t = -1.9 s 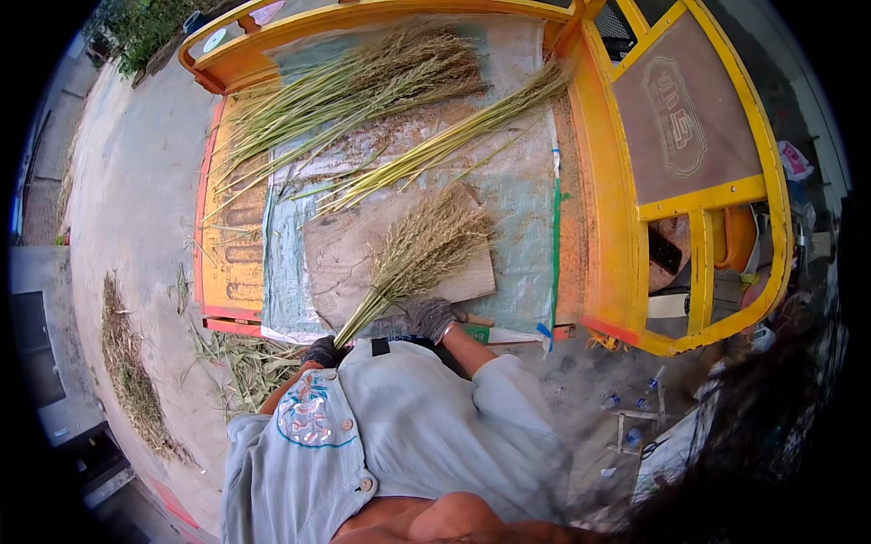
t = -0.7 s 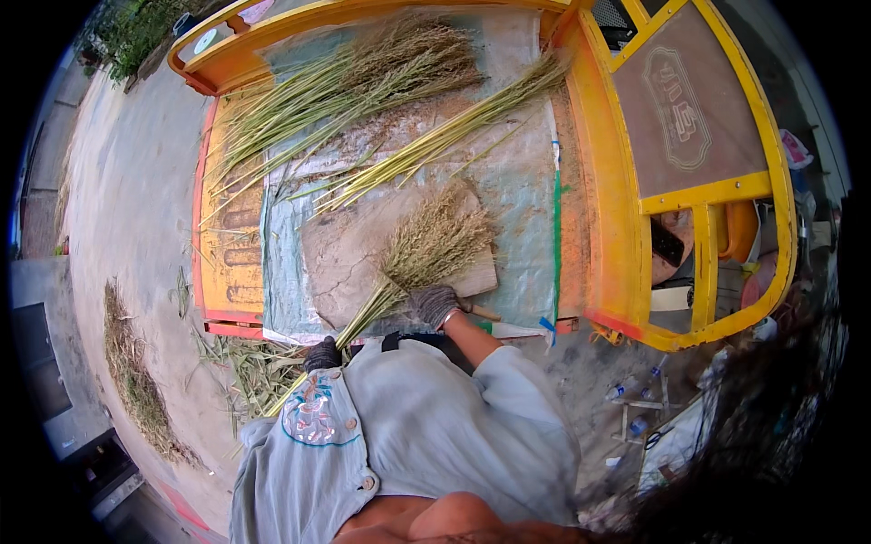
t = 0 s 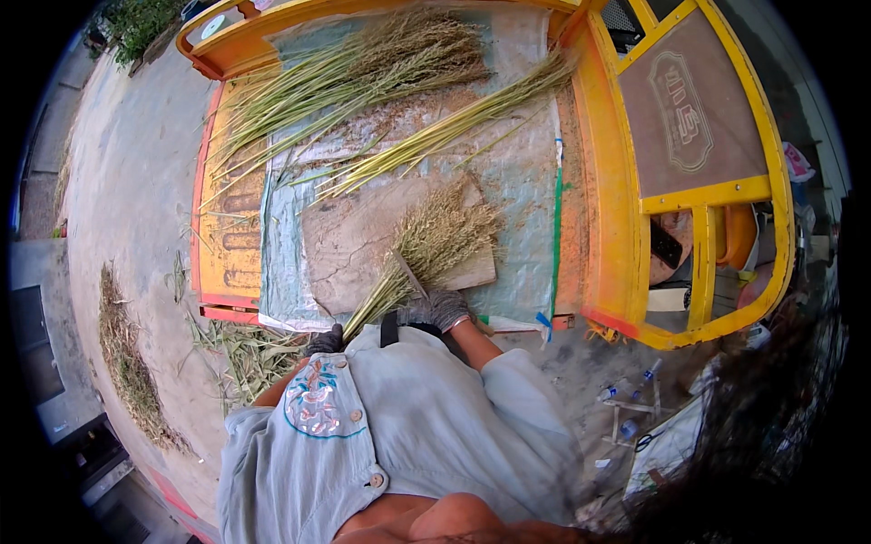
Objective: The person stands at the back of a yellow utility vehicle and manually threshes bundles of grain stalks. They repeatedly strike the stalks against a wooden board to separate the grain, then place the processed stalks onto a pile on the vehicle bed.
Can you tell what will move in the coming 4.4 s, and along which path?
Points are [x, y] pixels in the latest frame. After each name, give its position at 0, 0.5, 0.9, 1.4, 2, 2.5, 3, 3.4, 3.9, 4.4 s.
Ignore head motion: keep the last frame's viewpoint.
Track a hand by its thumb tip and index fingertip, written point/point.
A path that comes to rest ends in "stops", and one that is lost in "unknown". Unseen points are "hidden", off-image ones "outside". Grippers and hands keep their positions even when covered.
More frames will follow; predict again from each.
small bundle of grain stalks: [395, 283] [399, 286] [407, 286] [409, 282] [392, 271] [399, 266] stops
knife with wooden handle: [418, 286] [430, 280] [443, 272] [454, 271] [413, 274] [499, 219] [491, 224] [418, 273] [395, 297] [391, 294]
left hand: [345, 338]/[335, 336] [354, 336]/[352, 338] [377, 340]/[375, 335] [382, 327]/[385, 314] [369, 309]/[357, 303] [366, 304]/[355, 302] [360, 299]/[353, 299] [366, 311]/[352, 307] stops
right hand: [419, 301]/[429, 301] [426, 300]/[431, 295] [453, 271]/[450, 278] [468, 273]/[465, 277] [421, 294]/[424, 279] [494, 226]/[503, 233] [490, 234]/[501, 239] [422, 283]/[429, 282] [403, 305]/[413, 302] [399, 301]/[408, 298]

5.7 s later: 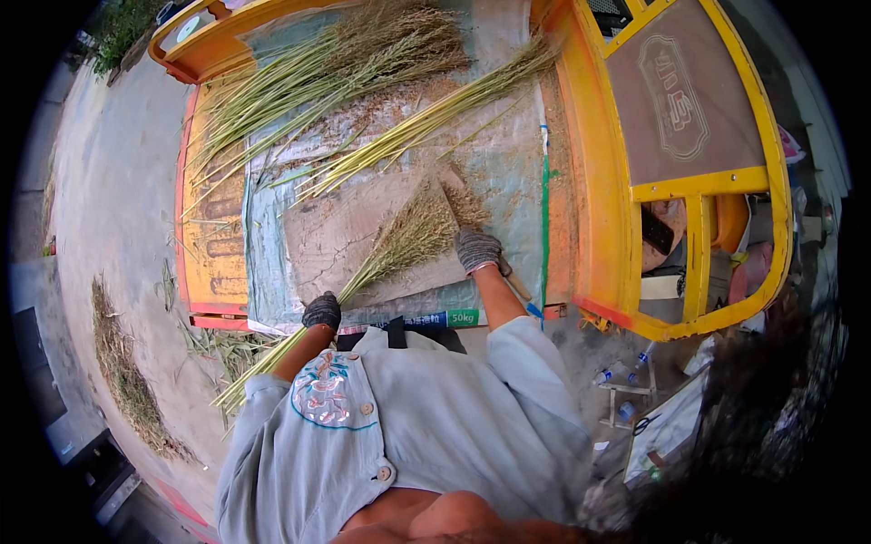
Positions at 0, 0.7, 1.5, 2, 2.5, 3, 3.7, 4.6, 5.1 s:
knife with wooden handle: [459, 227] [413, 271] [389, 296] [437, 232] [484, 220] [472, 221] [465, 228] [394, 279] [411, 253]
left hand: [331, 304]/[330, 306] [356, 334]/[357, 327] [347, 298]/[346, 299] [341, 299]/[340, 299] [339, 296]/[338, 297] [361, 312]/[350, 311] [345, 310]/[333, 305] [351, 317]/[346, 306] [359, 320]/[346, 320]
right hand: [457, 238]/[464, 241] [415, 287]/[427, 286] [395, 296]/[405, 294] [443, 250]/[454, 253] [475, 234]/[487, 239] [469, 231]/[480, 236] [461, 242]/[473, 244] [399, 290]/[407, 285] [418, 269]/[428, 268]

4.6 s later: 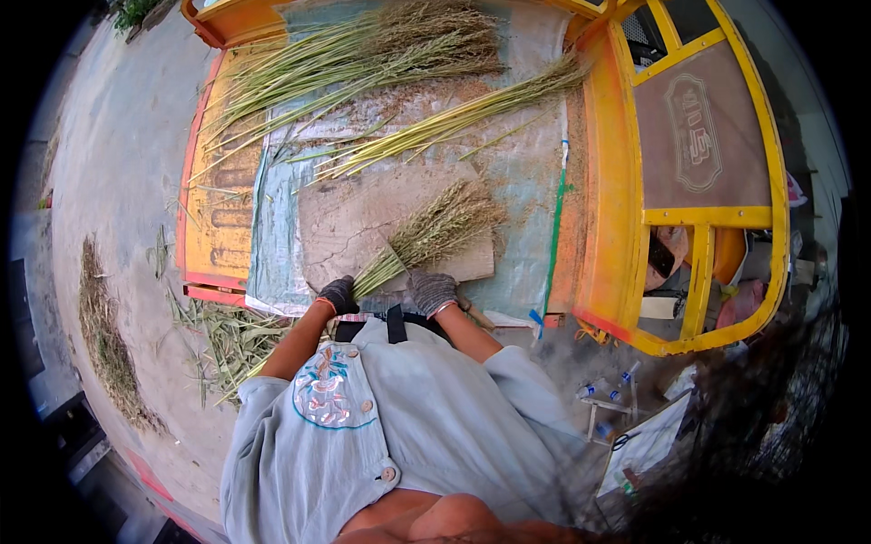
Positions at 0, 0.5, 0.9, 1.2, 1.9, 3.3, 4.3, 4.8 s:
small bundle of grain stalks: [391, 261] [398, 259] [391, 260] [386, 261] [390, 257] [386, 258] [390, 252] [340, 266]
knife with wooden handle: [407, 271] [427, 248] [408, 269] [488, 228] [496, 225] [459, 242] [437, 261] [495, 234]
left hand: [356, 303]/[352, 291] [364, 307]/[349, 305] [356, 301]/[343, 299] [352, 299]/[341, 298] [347, 301]/[339, 300] [335, 294]/[333, 293] [344, 302]/[333, 301] [300, 324]/[291, 325]
right hand: [411, 283]/[418, 279] [432, 265]/[441, 265] [419, 274]/[430, 274] [486, 243]/[493, 247] [489, 239]/[497, 248] [454, 256]/[464, 260] [440, 278]/[449, 277] [489, 244]/[498, 251]

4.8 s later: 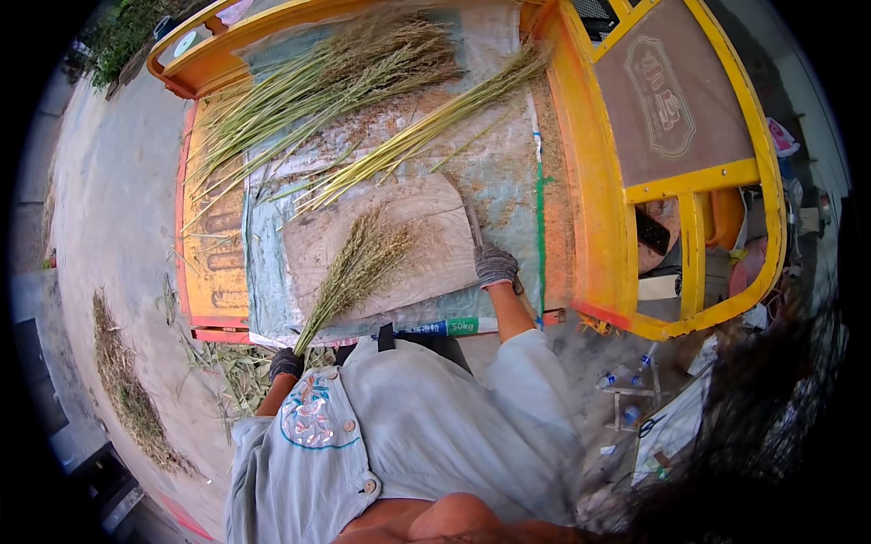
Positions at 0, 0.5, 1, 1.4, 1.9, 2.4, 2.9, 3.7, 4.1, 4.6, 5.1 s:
small bundle of grain stalks: [333, 292] [334, 295] [366, 270] [368, 278] [373, 273] [377, 279] [385, 279] [384, 278] [383, 275] [380, 280] [375, 282]
knife with wooden handle: [478, 239] [426, 259] [468, 262] [381, 298] [404, 257] [439, 252] [405, 265] [440, 252] [392, 307] [384, 303] [395, 286]
left hand: [303, 353]/[295, 355] [304, 352]/[297, 353] [343, 334]/[327, 311] [342, 324]/[334, 319] [328, 318]/[328, 318] [341, 330]/[340, 321] [373, 336]/[366, 332] [372, 325]/[364, 330] [358, 342]/[363, 324] [360, 341]/[357, 332] [351, 330]/[342, 335]
right hand: [473, 250]/[484, 255] [428, 274]/[438, 275] [455, 282]/[464, 284] [393, 308]/[402, 303] [416, 269]/[429, 270] [434, 265]/[438, 266] [406, 280]/[415, 278] [444, 263]/[455, 264] [411, 297]/[419, 295] [403, 294]/[414, 292] [400, 288]/[413, 286]

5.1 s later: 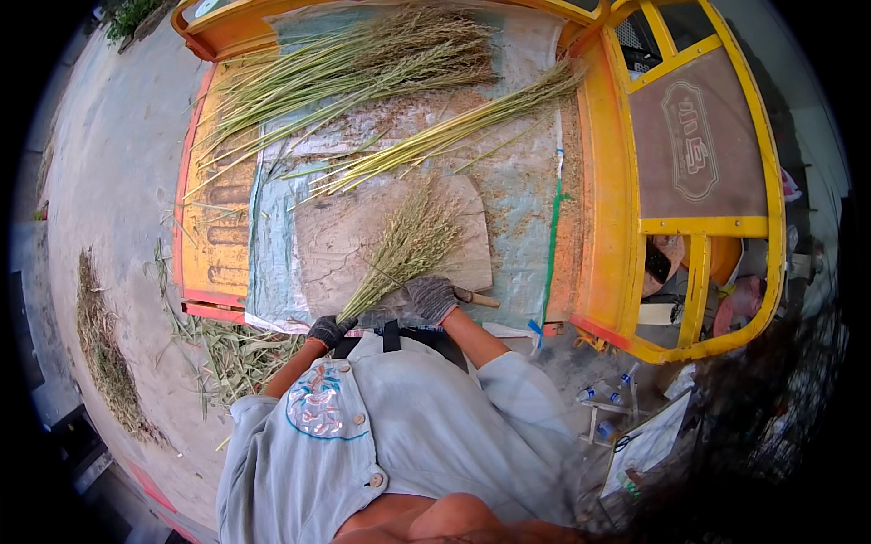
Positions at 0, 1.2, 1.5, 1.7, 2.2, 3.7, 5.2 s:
knife with wooden handle: [406, 283] [468, 229] [414, 260] [487, 236] [395, 294] [428, 288] [433, 295]
left hand: [354, 321]/[343, 325] [331, 305]/[329, 302] [331, 305]/[329, 302] [330, 301]/[328, 298] [332, 303]/[329, 301] [362, 333]/[353, 319] [372, 316]/[370, 317]
right hand: [411, 285]/[423, 284] [463, 248]/[472, 252] [419, 274]/[428, 276] [475, 247]/[483, 254] [384, 297]/[388, 296] [433, 302]/[442, 304] [437, 310]/[447, 309]

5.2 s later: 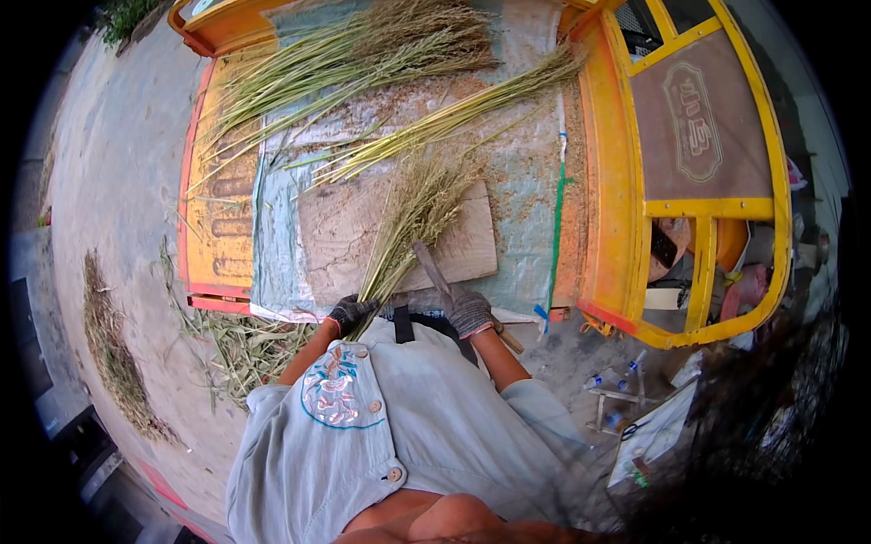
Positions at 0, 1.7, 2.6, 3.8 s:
small bundle of grain stalks: [393, 261] [419, 284] [400, 259] [390, 252]
knife with wooden handle: [438, 280] [433, 288] [435, 265] [487, 222]
left hand: [377, 303]/[376, 304] [396, 323]/[400, 309] [384, 310]/[375, 307] [359, 311]/[350, 307]
right hand: [442, 295]/[452, 294] [431, 297]/[435, 284] [441, 277]/[449, 280] [477, 236]/[487, 241]

